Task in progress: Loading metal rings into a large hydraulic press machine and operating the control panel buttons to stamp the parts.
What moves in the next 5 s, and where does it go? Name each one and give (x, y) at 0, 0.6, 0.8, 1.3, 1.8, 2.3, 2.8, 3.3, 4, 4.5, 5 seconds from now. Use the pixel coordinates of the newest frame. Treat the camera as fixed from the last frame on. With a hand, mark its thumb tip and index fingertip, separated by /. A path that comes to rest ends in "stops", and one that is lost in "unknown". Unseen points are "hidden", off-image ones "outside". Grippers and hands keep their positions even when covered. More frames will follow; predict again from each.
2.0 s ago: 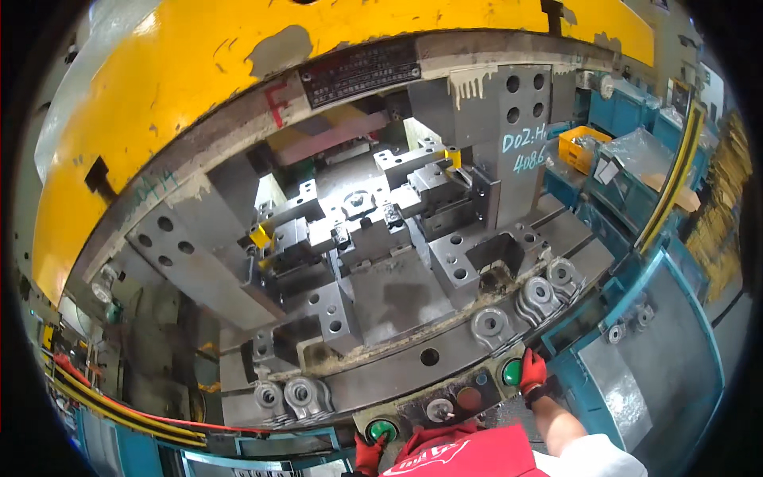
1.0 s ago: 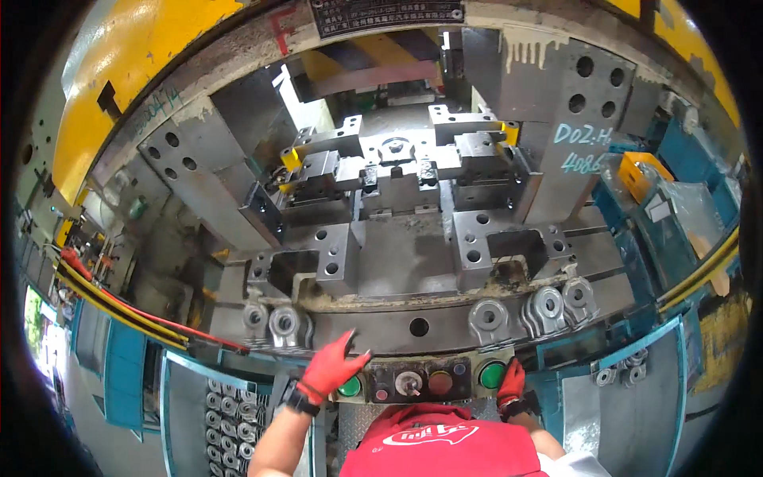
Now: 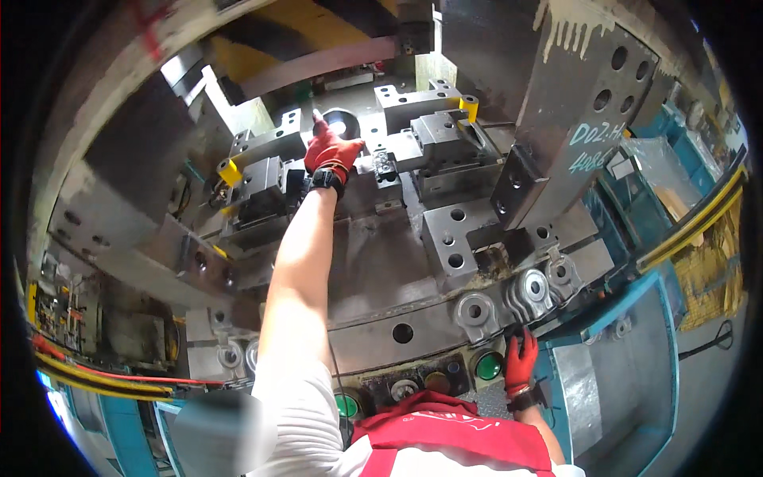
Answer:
stamped metal ring: (337, 126) (364, 353) (321, 360) (319, 348) (311, 355) stops
stamped metal ring: (475, 312) (474, 310) (474, 308) (458, 339) (344, 150) stops
left hand: (362, 142)/(311, 117) (378, 382)/(326, 353) (344, 378)/(295, 360) (342, 365)/(301, 349) (315, 398)/(285, 386) (302, 402)/(279, 398) (320, 409)/(304, 403) (351, 406)/(326, 397) stops
right hand: (510, 341)/(522, 328) (473, 326)/(494, 282) (477, 323)/(494, 278) (475, 339)/(469, 313) (346, 168)/(381, 118) (344, 152)/(366, 142) (392, 317)/(404, 272) (493, 354)/(515, 338) stops

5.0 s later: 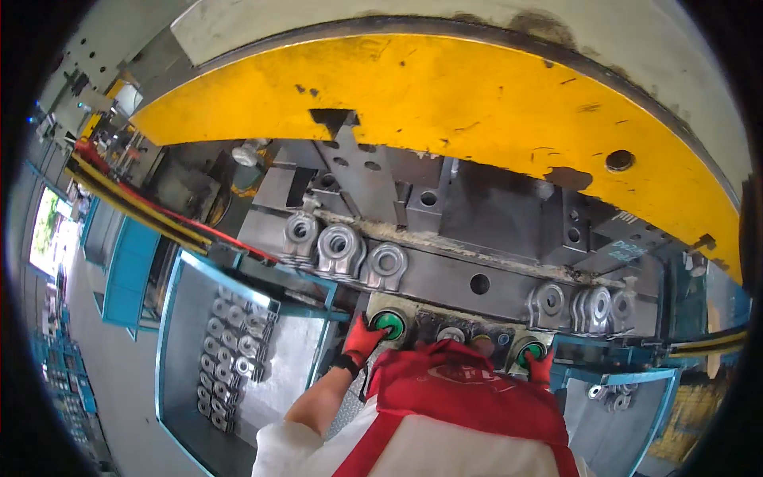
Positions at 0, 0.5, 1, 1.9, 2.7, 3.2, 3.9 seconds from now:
stamped metal ring: (511, 92) (511, 92) (511, 92) (507, 77) (384, 263) stops
stamped metal ring: (548, 301) (548, 301) (548, 301) (548, 301) (546, 298) (562, 279) hidden
left hand: (388, 330)/(363, 311) (388, 329)/(364, 311) (451, 292)/(439, 255) (526, 101)/(482, 61) (400, 286)/(364, 250) (398, 282)/(365, 252) (349, 298)/(324, 273)
right hand: (525, 354)/(550, 344) (526, 353)/(553, 344) (520, 353)/(546, 345) (549, 343)/(569, 341) (532, 318)/(567, 296) (556, 304)/(569, 271) (505, 98)/(527, 88)

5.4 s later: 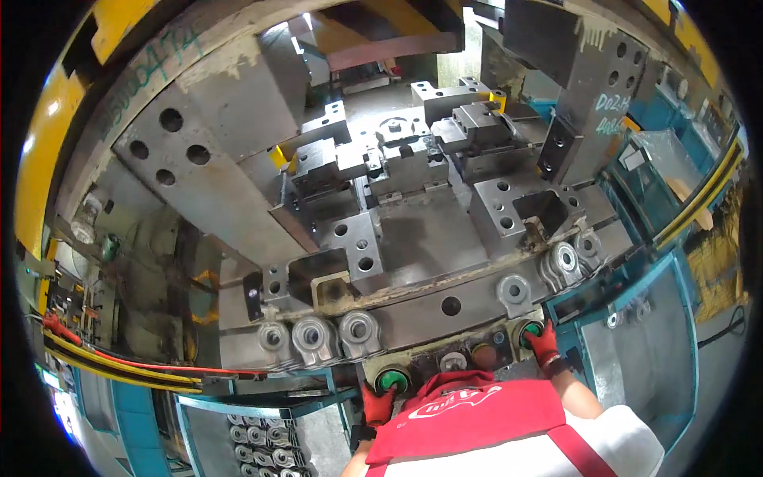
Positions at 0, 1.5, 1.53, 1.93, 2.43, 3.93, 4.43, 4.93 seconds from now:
stamped metal ring: (398, 128) (398, 128) (398, 128) (398, 128) (395, 126) (354, 327) stops
stamped metal ring: (514, 292) (514, 292) (514, 292) (514, 292) (514, 292) (434, 191) (404, 128) (394, 127)
left hand: (394, 388)/(365, 382) (394, 391)/(368, 382) (395, 391)/(369, 380) (424, 188)/(390, 159) (416, 131)/(372, 113) (367, 356)/(328, 343) (329, 374)/(302, 365) (318, 382)/(294, 378)
right hand: (524, 335)/(549, 318) (522, 338)/(548, 320) (522, 338)/(548, 320) (527, 337)/(547, 322) (547, 337)/(558, 326) (440, 226)/(460, 166) (384, 138)/(404, 126) (383, 161)/(415, 130)

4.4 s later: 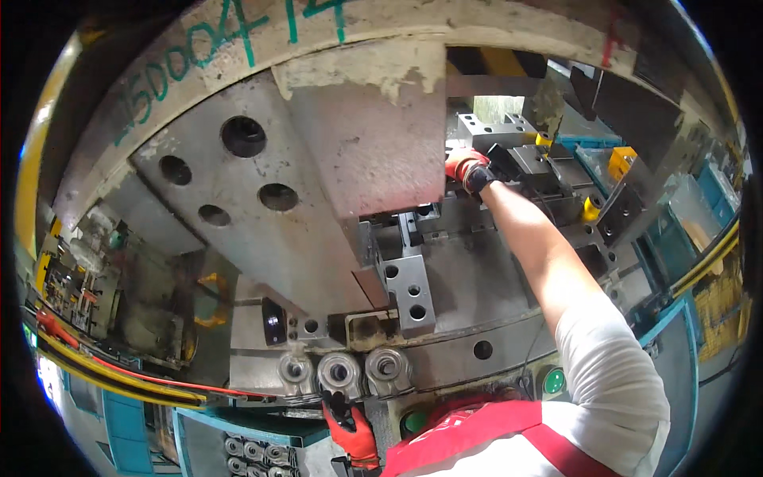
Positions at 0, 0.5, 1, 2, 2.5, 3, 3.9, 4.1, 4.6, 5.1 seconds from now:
stamped metal ring: (454, 161) (449, 161) (449, 161) (449, 161) (449, 161) (449, 161) (446, 155) (442, 145) (473, 373) (385, 363)
stamped metal ring: (593, 306) (593, 306) (593, 306) (593, 306) (593, 306) (593, 306) (586, 311) (583, 308) (582, 307) (584, 331)
left hand: (354, 410)/(325, 399) (342, 418)/(316, 411) (397, 425)/(378, 413) (373, 415)/(347, 407) (378, 417)/(355, 409) (414, 424)/(388, 406) (470, 167)/(420, 145) (466, 167)/(415, 142) (490, 397)/(440, 364) (408, 374)/(355, 356)
right hand: (433, 169)/(452, 158) (435, 197)/(468, 166) (556, 370)/(572, 357) (534, 381)/(562, 367) (546, 376)/(559, 365) (583, 321)/(594, 319) (576, 331)/(597, 316) (563, 334)/(592, 308) (576, 319)/(597, 293) (585, 348)/(597, 315)

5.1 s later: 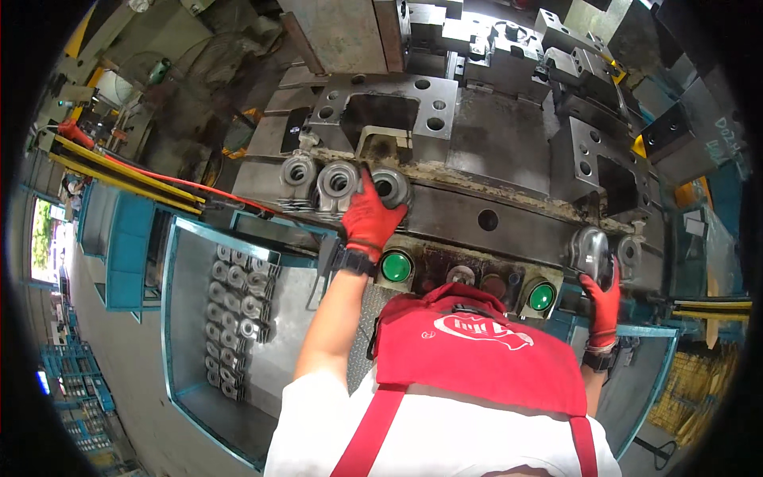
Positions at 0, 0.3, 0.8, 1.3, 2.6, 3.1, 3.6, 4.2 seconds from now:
stamped metal ring: (593, 253) (573, 166) (522, 31) hidden hidden hidden (513, 28) (513, 29)
left hand: (405, 209)/(360, 172) (404, 207)/(365, 176) (345, 225)/(315, 204) (335, 226)/(310, 208) (394, 275)/(368, 262) (396, 275)/(370, 261) (399, 268)/(375, 248) (532, 46)/(489, 13)
right hand: (585, 278)/(608, 256) (560, 196)/(591, 153) (506, 36)/(541, 30) (490, 40)/(507, 38) (541, 297)/(562, 293) (541, 296)/(563, 290) (534, 299)/(556, 294) (523, 301)/(550, 301)

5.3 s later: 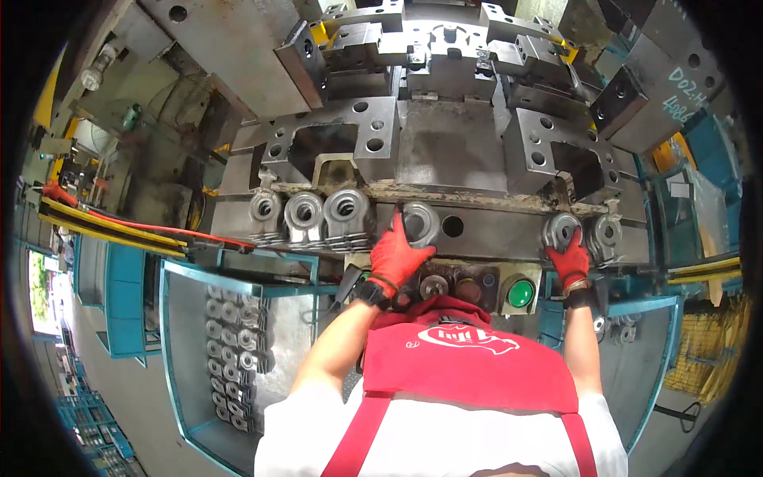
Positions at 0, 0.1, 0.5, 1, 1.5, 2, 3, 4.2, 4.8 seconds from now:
stamped metal ring: (417, 224) (411, 220) (401, 222) stops
stamped metal ring: (563, 231) (563, 231) (561, 239) (472, 53) (449, 28) (465, 34) (453, 31) stops
left hand: (431, 251)/(394, 205) (426, 247)/(392, 205) (422, 241)/(391, 209) (403, 264)/(387, 234) (298, 261)/(287, 249) (285, 264)/(281, 255) (375, 290)/(349, 277) (373, 285)/(354, 267) (470, 46)/(425, 19)
right hand: (548, 251)/(581, 228) (550, 249)/(583, 226) (562, 262)/(580, 235) (465, 77)/(493, 54) (433, 41)/(453, 40) (440, 45)/(473, 40) (521, 297)/(545, 290) (511, 299)/(541, 294) (508, 304)/(537, 301)

